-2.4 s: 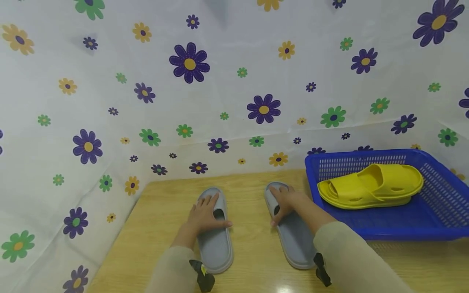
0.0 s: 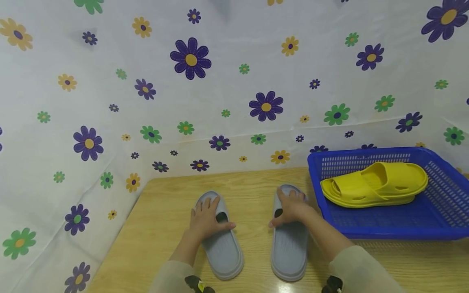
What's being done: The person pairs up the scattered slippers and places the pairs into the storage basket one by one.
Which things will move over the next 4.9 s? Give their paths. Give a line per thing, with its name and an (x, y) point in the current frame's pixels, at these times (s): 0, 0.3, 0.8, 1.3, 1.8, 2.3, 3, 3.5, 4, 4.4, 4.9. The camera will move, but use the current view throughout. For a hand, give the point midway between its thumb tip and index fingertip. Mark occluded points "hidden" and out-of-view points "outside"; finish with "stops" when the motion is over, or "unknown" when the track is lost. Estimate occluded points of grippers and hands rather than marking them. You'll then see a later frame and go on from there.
gray slipper: (219, 234) (219, 236) (220, 240) (221, 241) (221, 242) (220, 244) (219, 246) (217, 247) (216, 249) (214, 251) (213, 252)
gray slipper: (291, 231) (290, 233) (290, 237) (289, 237) (289, 238) (289, 239) (289, 241) (288, 243) stops
right hand: (265, 202) (265, 203) (265, 206) (261, 211) (261, 212) (262, 212) (263, 214) (264, 215) (264, 216) (264, 216) (269, 227)

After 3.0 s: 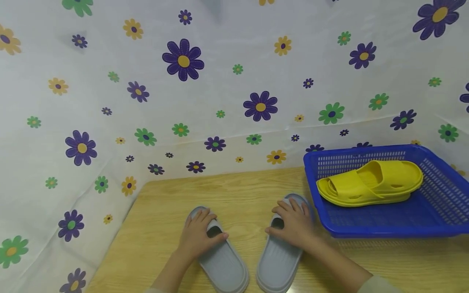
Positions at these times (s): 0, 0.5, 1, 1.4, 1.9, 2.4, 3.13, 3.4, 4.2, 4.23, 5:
gray slipper: (215, 248) (214, 249) (213, 252) (210, 254) (209, 255) (209, 254) (208, 255) (206, 256) (203, 257) stops
left hand: (215, 220) (214, 221) (211, 223) (208, 225) (203, 234) (198, 245) (198, 247) (197, 248) (193, 250) stops
right hand: (259, 215) (260, 216) (260, 217) (261, 217) (266, 228) (276, 236) stops

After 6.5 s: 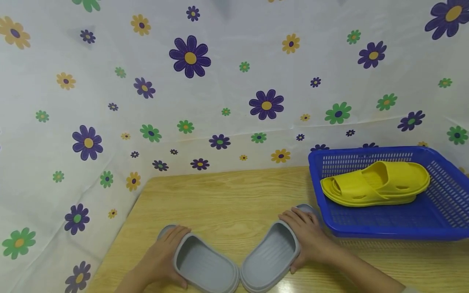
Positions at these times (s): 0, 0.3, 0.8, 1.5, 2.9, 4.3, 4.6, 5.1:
gray slipper: (196, 259) (193, 259) (191, 258) (189, 255) (180, 247) stops
gray slipper: (280, 247) (279, 247) (279, 246) (277, 243) (276, 235) (276, 235) (276, 234) (275, 238)
left hand: (186, 250) (184, 249) (181, 248) (180, 246) (174, 239) stops
right hand: (273, 237) (272, 236) (270, 235) (269, 234) (265, 227) stops

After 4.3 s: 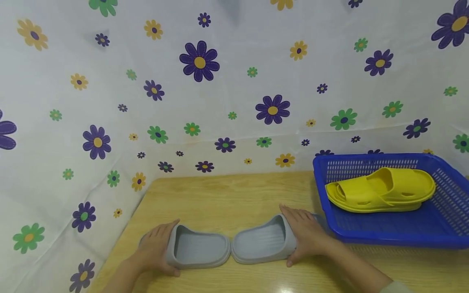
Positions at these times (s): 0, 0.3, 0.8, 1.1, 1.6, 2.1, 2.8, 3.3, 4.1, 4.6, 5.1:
gray slipper: (185, 248) (184, 249) (183, 249) (184, 251) (183, 255) (182, 259) (181, 260) (177, 265) (169, 271) (163, 274) (160, 273)
gray slipper: (280, 238) (280, 238) (279, 241) (280, 242) (281, 246) (281, 250) (282, 252) (280, 258) (283, 269) (283, 273) (287, 274)
left hand: (177, 238) (178, 239) (175, 239) (176, 241) (173, 247) (168, 249) (165, 250) (162, 252) (155, 259) (150, 261) (147, 260)
right hand: (271, 228) (270, 229) (271, 232) (273, 234) (273, 237) (275, 237) (278, 239) (277, 243) (280, 255) (280, 259) (283, 258)

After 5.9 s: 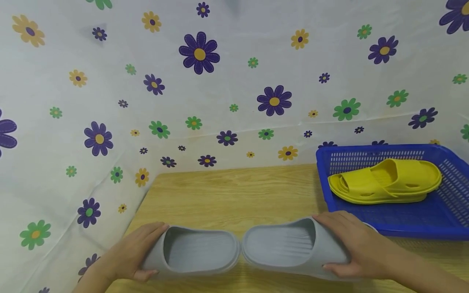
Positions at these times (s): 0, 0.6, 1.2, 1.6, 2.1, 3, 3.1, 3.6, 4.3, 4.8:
gray slipper: (180, 251) (187, 243) (204, 236) (217, 237) (230, 235) (232, 234) (233, 234) (234, 235) (238, 237) (242, 237)
gray slipper: (309, 247) (320, 241) (339, 232) (355, 235) (372, 237) (379, 233) (379, 233) (379, 232) (374, 233) (369, 231)
left hand: (161, 240) (170, 231) (186, 225) (197, 224) (209, 223) (211, 221) (212, 221) (213, 222) (216, 223) (220, 223)
right hand: (304, 234) (315, 229) (334, 221) (349, 223) (365, 224) (373, 221) (373, 221) (374, 221) (367, 221) (362, 219)

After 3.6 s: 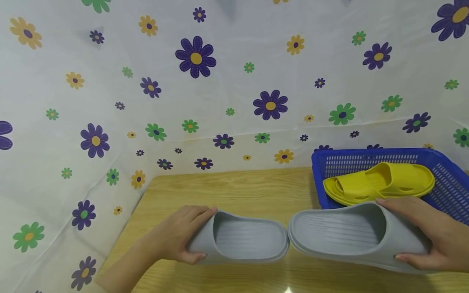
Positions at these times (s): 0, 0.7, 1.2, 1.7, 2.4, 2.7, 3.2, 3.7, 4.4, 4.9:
gray slipper: (229, 238) (232, 240) (236, 240) (241, 240) (247, 237) (250, 236) (254, 234) (254, 233) (257, 233) (259, 233)
gray slipper: (372, 236) (367, 237) (362, 235) (355, 232) (346, 228) (344, 227) (337, 225) (328, 222) (319, 221) (314, 221)
left hand: (207, 225) (210, 226) (215, 226) (221, 224) (228, 221) (231, 221) (238, 218) (242, 216) (246, 216) (247, 216)
right hand: (367, 224) (360, 225) (355, 222) (349, 220) (340, 217) (336, 218) (329, 215) (321, 214) (312, 214) (307, 214)

